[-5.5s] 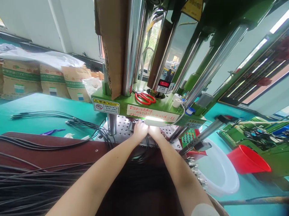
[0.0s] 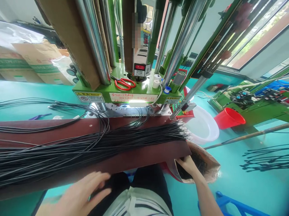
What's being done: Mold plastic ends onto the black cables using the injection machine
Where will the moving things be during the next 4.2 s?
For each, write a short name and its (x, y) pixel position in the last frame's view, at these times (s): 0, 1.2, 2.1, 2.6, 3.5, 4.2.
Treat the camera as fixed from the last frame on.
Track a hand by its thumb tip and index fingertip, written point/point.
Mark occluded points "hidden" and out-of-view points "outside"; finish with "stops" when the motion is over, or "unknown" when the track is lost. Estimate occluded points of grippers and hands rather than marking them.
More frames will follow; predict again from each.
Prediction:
bunch of black cables: hidden (176, 138) (193, 135) (195, 143) (190, 153) (192, 149)
right hand: (177, 156)/(178, 145) (188, 127)/(181, 124) (204, 132)/(189, 125) (205, 137)/(196, 134) (197, 146)/(191, 148) (204, 148)/(198, 139)

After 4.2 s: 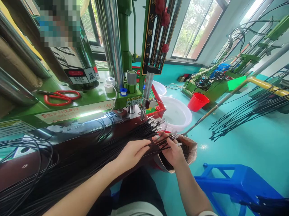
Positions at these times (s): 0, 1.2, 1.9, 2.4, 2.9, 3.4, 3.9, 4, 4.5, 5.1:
bunch of black cables: (158, 144) (154, 146) (131, 160) (113, 171) (120, 165) (128, 161) (124, 157) stops
metal connector holder bar: hidden hidden hidden (120, 121) (130, 130) (140, 128) (139, 128) (138, 128) (136, 128) (135, 130)
left hand: (148, 147)/(153, 146) (153, 153)/(158, 153) (134, 143)/(137, 149) (120, 148)/(123, 154) (128, 143)/(130, 147) (141, 142)/(139, 149) (132, 137)/(131, 141) (136, 139)/(132, 143) (137, 140)/(133, 145) (133, 138)/(131, 142)
right hand: (168, 139)/(162, 132) (154, 137)/(147, 139) (121, 144)/(109, 140) (127, 125)/(123, 123) (141, 143)/(140, 142) (146, 138)/(142, 133) (145, 139)/(144, 132) (145, 139)/(143, 131) (144, 139)/(141, 133) (143, 139)/(140, 134)

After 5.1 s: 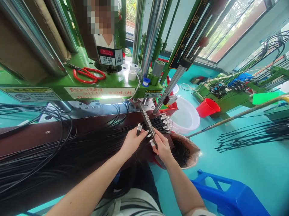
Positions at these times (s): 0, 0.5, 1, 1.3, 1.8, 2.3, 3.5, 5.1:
bunch of black cables: (135, 147) (135, 149) (134, 153) (134, 152) (135, 152) (135, 151) (136, 153) (137, 140)
metal connector holder bar: (148, 123) (144, 124) (144, 125) (144, 124) (142, 125) (145, 125) (141, 129) (139, 120)
left hand: (147, 131)/(144, 134) (145, 132)/(142, 136) (135, 124)/(133, 130) (142, 128)/(138, 132) (141, 129)/(136, 133) (131, 123)/(130, 127) (131, 123)/(126, 131) (121, 134)/(122, 134)
right hand: (155, 134)/(151, 128) (151, 137)/(149, 129) (153, 136)/(149, 130) (153, 136)/(149, 130) (152, 137)/(148, 130) (153, 137)/(149, 130) (151, 138)/(146, 132) (147, 122)/(145, 120)

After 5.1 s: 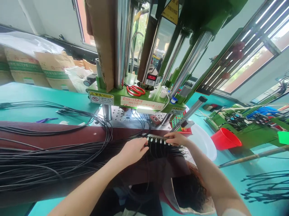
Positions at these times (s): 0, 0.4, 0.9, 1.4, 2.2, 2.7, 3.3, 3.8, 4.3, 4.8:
bunch of black cables: (144, 123) (144, 123) (144, 123) (144, 123) (145, 122) (144, 117) (152, 132) (135, 147) (80, 113) (95, 120)
bunch of black cables: (154, 157) (147, 152) (149, 149) stops
metal connector holder bar: (160, 138) (147, 136) stops
metal connector holder bar: hidden hidden hidden hidden hidden hidden (143, 110) (143, 113) (145, 125) (144, 127)
left hand: (147, 147)/(147, 147) (137, 133)/(138, 134) (136, 133)/(136, 135) (136, 134)/(136, 135) (144, 118)/(144, 117) (145, 114)/(145, 113) (153, 122)/(157, 124) (142, 147)/(138, 156) (76, 99)/(75, 103) (95, 120)/(88, 123)
right hand: (166, 141)/(163, 139) (155, 136)/(152, 135) (143, 103)/(144, 101) (144, 110)/(144, 111) (157, 127)/(155, 122) unknown

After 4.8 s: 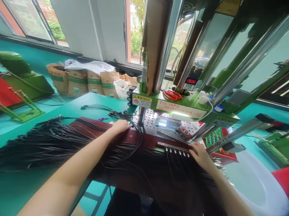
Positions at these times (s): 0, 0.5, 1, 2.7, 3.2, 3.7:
bunch of black cables: (131, 124) (134, 137) (138, 137) (135, 122) stops
bunch of black cables: (177, 166) (177, 166) (177, 171) (170, 140) stops
metal connector holder bar: (174, 147) (174, 147) (175, 148) (176, 127) hidden hidden
left hand: (131, 124)/(127, 126) (129, 141)/(126, 143) (140, 150)/(140, 145) (171, 123)/(172, 125) (163, 120)/(163, 119) (167, 120)/(165, 119)
right hand: (191, 149)/(188, 145) (194, 155)/(189, 149) (193, 154)/(184, 150) unknown

